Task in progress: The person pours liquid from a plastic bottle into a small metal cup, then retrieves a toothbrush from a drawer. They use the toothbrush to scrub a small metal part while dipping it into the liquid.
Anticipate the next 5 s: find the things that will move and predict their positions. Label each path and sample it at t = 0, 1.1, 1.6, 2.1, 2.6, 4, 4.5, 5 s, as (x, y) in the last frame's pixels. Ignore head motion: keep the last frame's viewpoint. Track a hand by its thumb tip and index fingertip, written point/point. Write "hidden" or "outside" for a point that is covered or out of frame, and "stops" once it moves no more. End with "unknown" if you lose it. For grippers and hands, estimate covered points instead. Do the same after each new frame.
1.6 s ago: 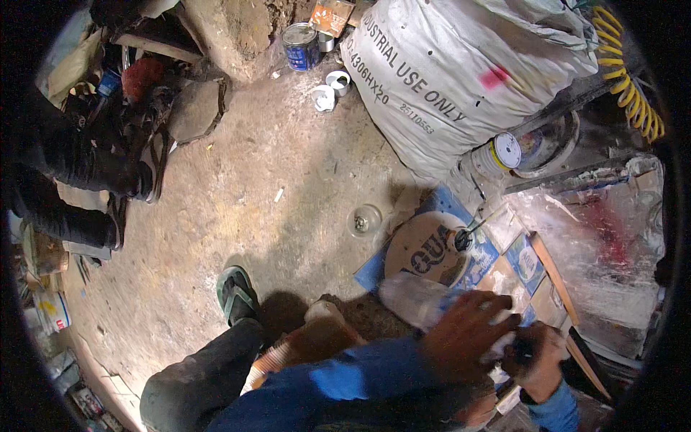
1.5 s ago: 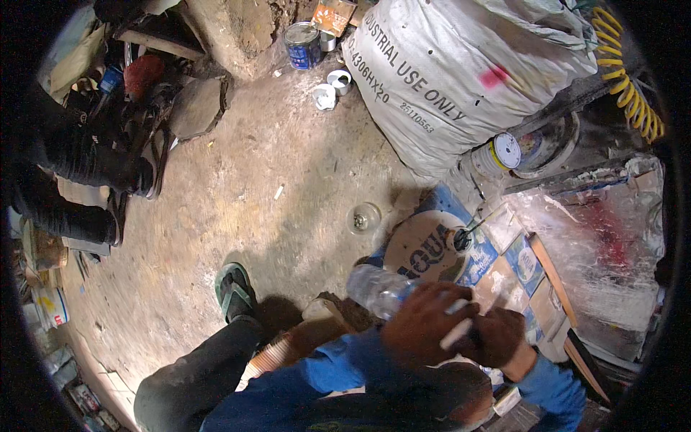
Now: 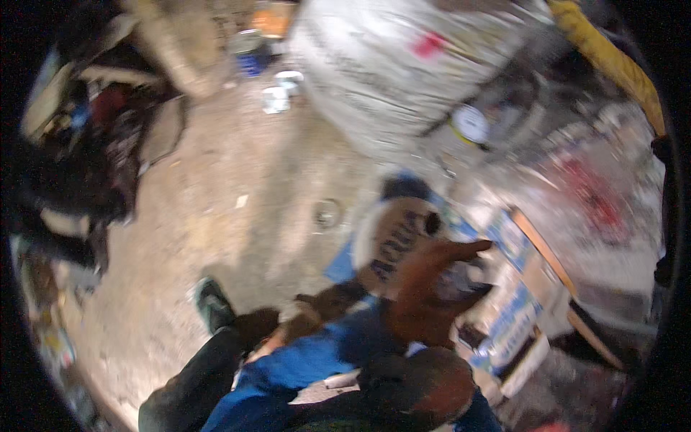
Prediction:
clear Aqua plastic bottle: (459, 283) (390, 275) (396, 278) (397, 274) (393, 270) (551, 235) (515, 208) (514, 207)
small clear cup with metal part: (327, 215) (338, 237) (336, 240) (337, 238) (335, 235) (288, 202) (294, 200) (294, 200)
left hand: (477, 296)/(484, 248) (352, 258)/(349, 211) (350, 262)/(350, 216) (352, 259)/(351, 214) (353, 257)/(352, 214) (298, 212)/(274, 188) (261, 228)/(238, 209) (239, 221)/(223, 211)
right hand: (438, 313)/(436, 294) (403, 308)/(409, 249) (415, 312)/(420, 249) (415, 308)/(421, 245) (413, 306)/(421, 244) (533, 232)/(557, 231) (497, 206)/(521, 199) (424, 293)/(433, 277)

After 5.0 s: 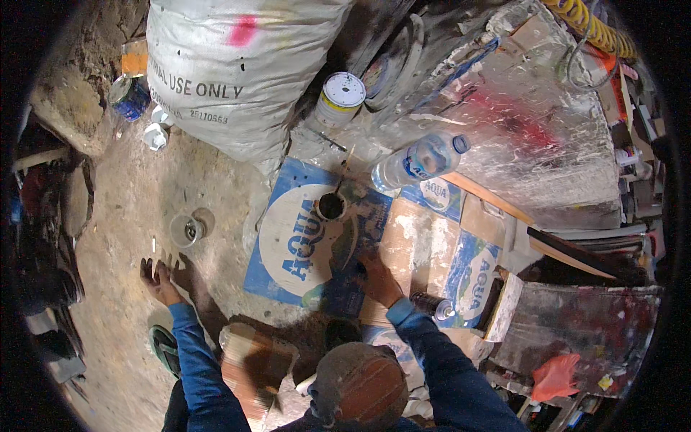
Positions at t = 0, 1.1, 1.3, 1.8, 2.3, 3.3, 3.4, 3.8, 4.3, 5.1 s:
small clear cup with metal part: (187, 230) (187, 230) (187, 230) (187, 230) (187, 230) (187, 230) (187, 230) (191, 227) (202, 251) (226, 210)
left hand: (159, 265)/(143, 259) (160, 274)/(150, 270) (166, 269)/(155, 265) (164, 269)/(154, 263) (158, 271)/(149, 264) (196, 262)/(169, 245) (211, 252)/(177, 230) (207, 227)/(190, 213) (243, 240)/(209, 221) (172, 276)/(154, 260)
right hand: (356, 276)/(360, 257) (454, 134)/(463, 129) (464, 136)/(469, 136) (468, 128)/(467, 122) (466, 142)/(469, 134) (462, 139)/(461, 133) (459, 133)/(461, 120) (464, 158)/(462, 115) (214, 272)/(186, 233) (248, 222)/(223, 195)

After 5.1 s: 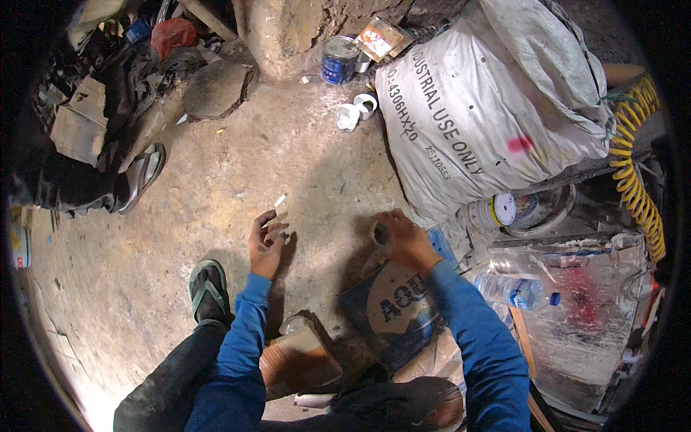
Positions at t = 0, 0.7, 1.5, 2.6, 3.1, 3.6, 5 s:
small clear cup with metal part: (383, 232) (432, 195) hidden hidden hidden hidden hidden
left hand: (280, 239)/(274, 213) (324, 274)/(340, 266) unknown
right hand: (384, 251)/(383, 216) (400, 323)/(409, 278) unknown

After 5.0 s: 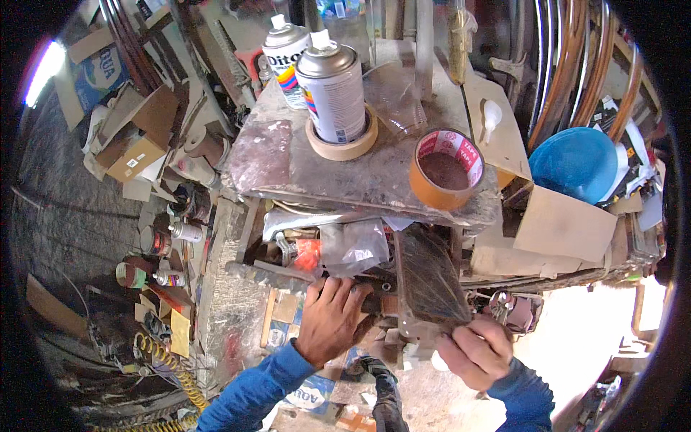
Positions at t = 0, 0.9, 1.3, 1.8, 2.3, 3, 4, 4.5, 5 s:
paint-stained wooden drawer: (329, 270) (346, 266) (334, 288) (333, 285) (332, 284) (319, 295) (307, 299) (313, 297) (316, 294)
flat dark item in clear packaging: (430, 281) (426, 280) (421, 305) (410, 315) (406, 324) stops
small clear plastic bag: (354, 245) (354, 245) (354, 245) (354, 245) (354, 245) (363, 260) (348, 263) (361, 249) (352, 247)
left hand: (366, 321)/(363, 289) (317, 270)/(328, 266) (315, 311)/(321, 303) (326, 321)/(303, 299) (352, 340)/(302, 315) (336, 338)/(304, 318) (333, 338)/(299, 314) stops
right hand: (449, 347)/(440, 344) (448, 340)/(448, 343) (437, 371)/(432, 373) (398, 390)/(389, 386) (408, 394)/(402, 371) (339, 243)/(284, 200) (354, 269)/(321, 261) (355, 242)/(351, 238) (364, 253)/(348, 248)

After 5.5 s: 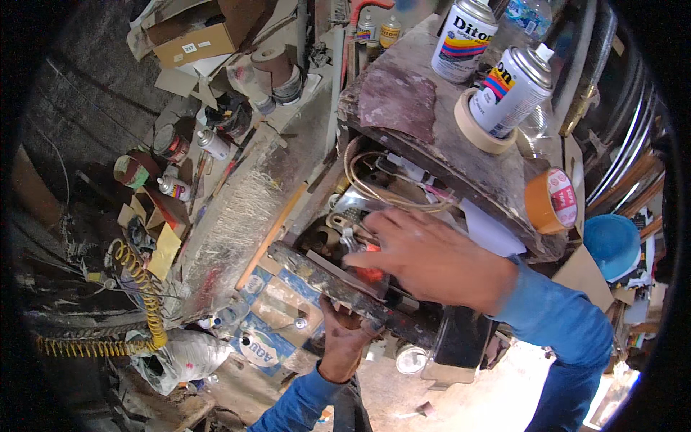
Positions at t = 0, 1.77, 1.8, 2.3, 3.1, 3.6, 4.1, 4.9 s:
paint-stained wooden drawer: (362, 265) (378, 280) (382, 275) (397, 257) (404, 254) (403, 262) (391, 267) (404, 282)
flat dark item in clear packaging: (459, 340) (459, 340) (459, 340) (467, 293) (555, 225) (570, 204) stops
white sheet of paper: (489, 230) (489, 230) (489, 230) (489, 230) (489, 230) (489, 230) (489, 230) (491, 328)
left hand: (378, 323)/(334, 283) (356, 326)/(334, 296) (351, 323)/(335, 294) (351, 306)/(323, 270) (349, 297)/(338, 269) (354, 309)/(327, 273) (354, 321)/(340, 283) (341, 307)/(348, 281)
right hand: (395, 266)/(352, 253) (493, 372)/(522, 344) (494, 380)/(528, 350) (437, 320)/(524, 262) (547, 181)/(588, 167) (537, 338)/(533, 335) (486, 285)/(502, 242) (501, 378)/(509, 367)

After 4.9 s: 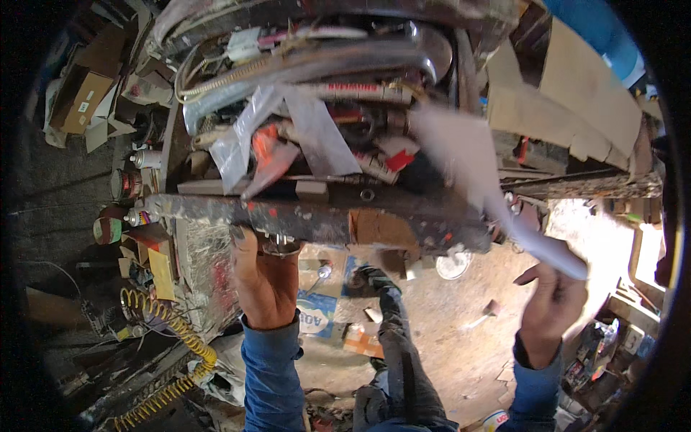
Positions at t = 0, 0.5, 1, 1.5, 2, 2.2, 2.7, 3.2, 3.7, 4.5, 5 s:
paint-stained wooden drawer: (318, 167) (304, 156) (311, 161) (309, 151) (312, 145) (313, 143) (294, 146) (288, 151) (265, 159) (274, 86) hidden
white sheet of paper: (480, 178) (444, 197) (328, 95) (335, 133) (335, 133) (335, 133) (335, 133) (335, 133) (335, 133) (335, 133) hidden
thin wooden-handled brush: hidden hidden hidden (345, 40) (392, 51) (440, 98) (86, 94) hidden hidden hidden hidden
pink and white toothbrush: hidden hidden hidden hidden (277, 22) (277, 22) (277, 22) (191, 12) (102, 25) (410, 352) (229, 337)
left hand: (237, 233)/(249, 199) (243, 223)/(254, 194) (263, 223)/(265, 195) (283, 223)/(263, 196) (285, 222)/(265, 198) (287, 220)/(268, 196) (284, 210)/(257, 192) (288, 205)/(267, 187) (295, 205)/(285, 191) (306, 99)/(311, 103) (244, 395)/(266, 361)
right hand: (539, 260)/(544, 238) (538, 238)/(534, 179) (433, 70)/(426, 50) (400, 76)/(385, 39) (502, 129)/(468, 64) (546, 187)/(526, 127) (186, 148)/(216, 123) (257, 56)/(255, 55) unknown

